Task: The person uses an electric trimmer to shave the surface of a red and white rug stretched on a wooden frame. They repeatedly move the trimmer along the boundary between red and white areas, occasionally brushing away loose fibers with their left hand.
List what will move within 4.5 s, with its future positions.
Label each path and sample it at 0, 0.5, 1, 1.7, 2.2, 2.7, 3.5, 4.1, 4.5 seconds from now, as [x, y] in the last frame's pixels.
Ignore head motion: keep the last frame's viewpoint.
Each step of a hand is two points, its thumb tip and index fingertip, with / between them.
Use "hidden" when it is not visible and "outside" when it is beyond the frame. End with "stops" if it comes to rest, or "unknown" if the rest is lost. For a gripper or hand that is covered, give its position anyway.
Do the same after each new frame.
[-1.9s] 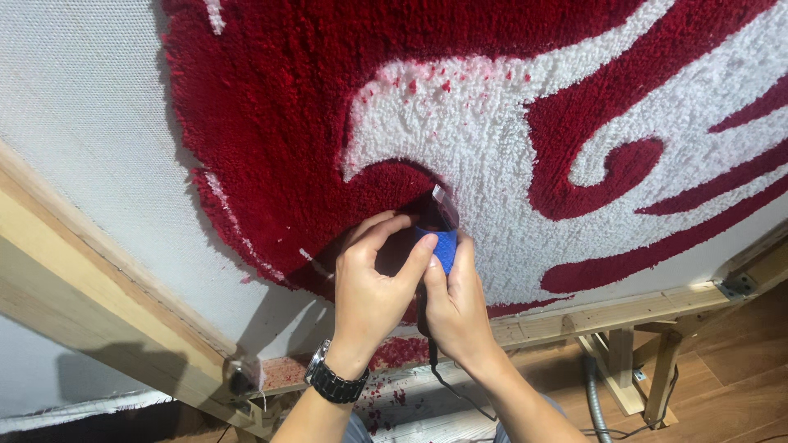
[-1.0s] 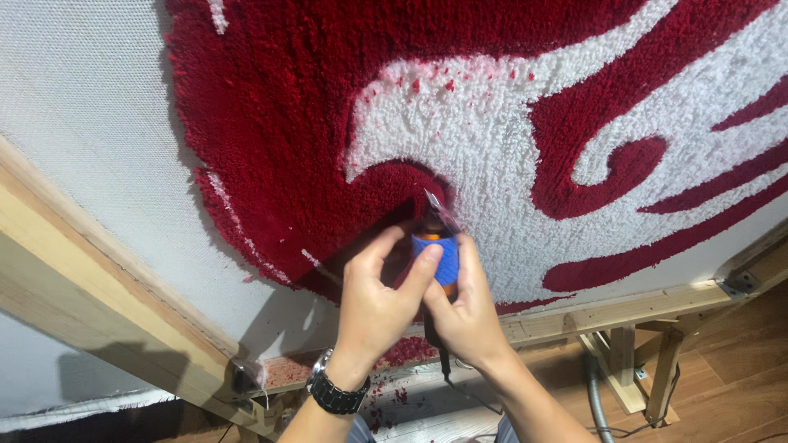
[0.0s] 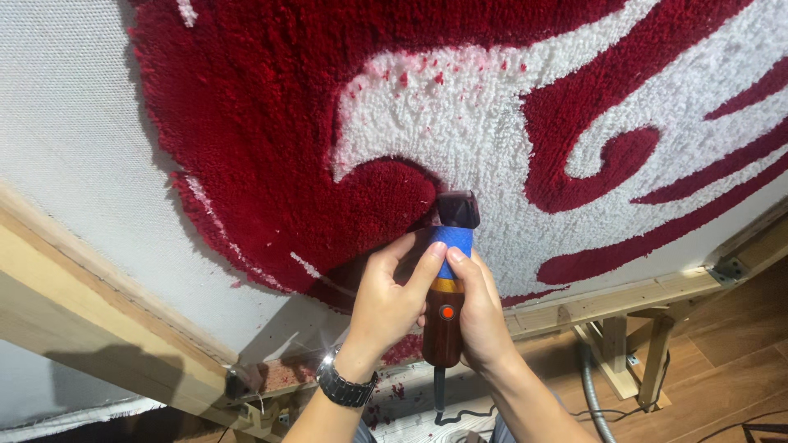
electric trimmer with blue grip: [449, 256] [451, 250] [453, 247] [453, 249] [453, 244] [457, 249] [452, 240] [456, 251] [453, 245]
left hand: [442, 248]/[437, 258] [440, 244]/[419, 227] [444, 245]/[435, 235] [443, 248]/[445, 236] [440, 244]/[445, 230] [444, 250]/[453, 238] [435, 235]/[447, 222] [438, 247]/[452, 243] [434, 243]/[445, 232]
right hand: [452, 252]/[437, 261] [451, 246]/[439, 254] [448, 244]/[434, 256] [452, 247]/[434, 259] [450, 244]/[434, 248] [454, 251]/[438, 254] [455, 235]/[443, 233] [461, 252]/[452, 245] [456, 246]/[448, 241]

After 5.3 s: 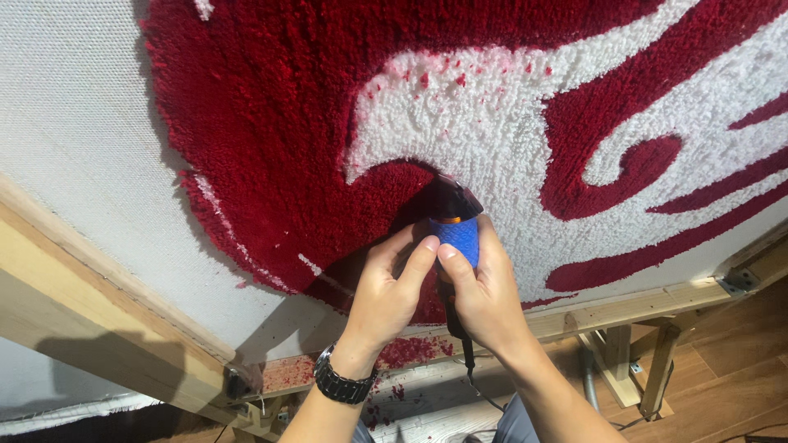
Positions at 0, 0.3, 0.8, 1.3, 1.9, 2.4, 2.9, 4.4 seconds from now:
electric trimmer with blue grip: [456, 244] [449, 240] [455, 271] [454, 288] [493, 263] [491, 254] [493, 248] [497, 241]
left hand: [437, 240]/[451, 224] [428, 239]/[442, 223] [439, 272]/[453, 251] [458, 289]/[439, 261] [485, 277]/[481, 251] [482, 268]/[474, 245] [482, 263]/[471, 240] [483, 256]/[475, 236]
right hand: [450, 245]/[451, 237] [442, 241]/[447, 230] [444, 286]/[445, 242] [436, 330]/[457, 263] [491, 292]/[496, 248] [489, 280]/[485, 247] [489, 273]/[488, 241] [495, 271]/[501, 229]

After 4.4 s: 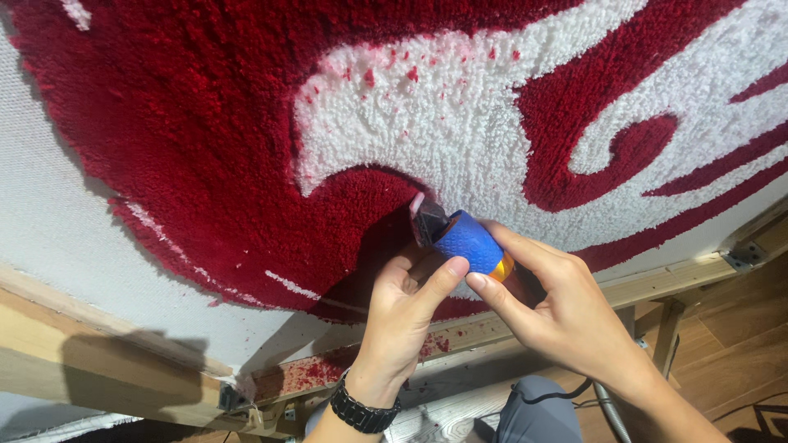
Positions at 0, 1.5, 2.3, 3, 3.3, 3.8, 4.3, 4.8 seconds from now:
electric trimmer with blue grip: [474, 246] [478, 239] [485, 240] [476, 228] [472, 225] [467, 243] [502, 288] [457, 293]
left hand: [458, 264]/[453, 239] [464, 258]/[461, 230] [470, 261]/[465, 230] [460, 250]/[461, 218] [457, 248]/[457, 215] [448, 271]/[446, 236] [470, 294]/[472, 268] [429, 285]/[440, 273]
right hand: [471, 281]/[478, 232] [479, 274]/[477, 224] [487, 279]/[487, 219] [479, 263]/[470, 203] [476, 262]/[470, 199] [465, 288]/[467, 213] [471, 308]/[473, 267] [447, 310]/[446, 279]

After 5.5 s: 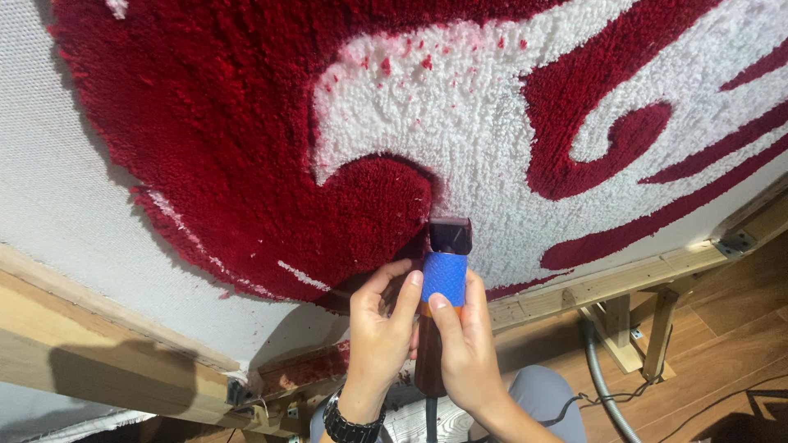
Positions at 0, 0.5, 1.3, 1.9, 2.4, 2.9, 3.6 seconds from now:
electric trimmer with blue grip: [443, 283] [443, 279] [445, 272] [444, 273] [447, 269] [448, 265] [449, 273]
left hand: [418, 275]/[421, 269] [418, 271]/[418, 264] [420, 265]/[420, 257] [419, 267]/[420, 259] [419, 263]/[422, 254] [421, 259]/[422, 250] [422, 264]/[423, 258]
right hand: [435, 299]/[437, 277] [433, 294]/[437, 274] [433, 286]/[440, 263] [432, 289]/[438, 265] [435, 284]/[439, 263] [437, 280]/[440, 260] [438, 289]/[442, 264]

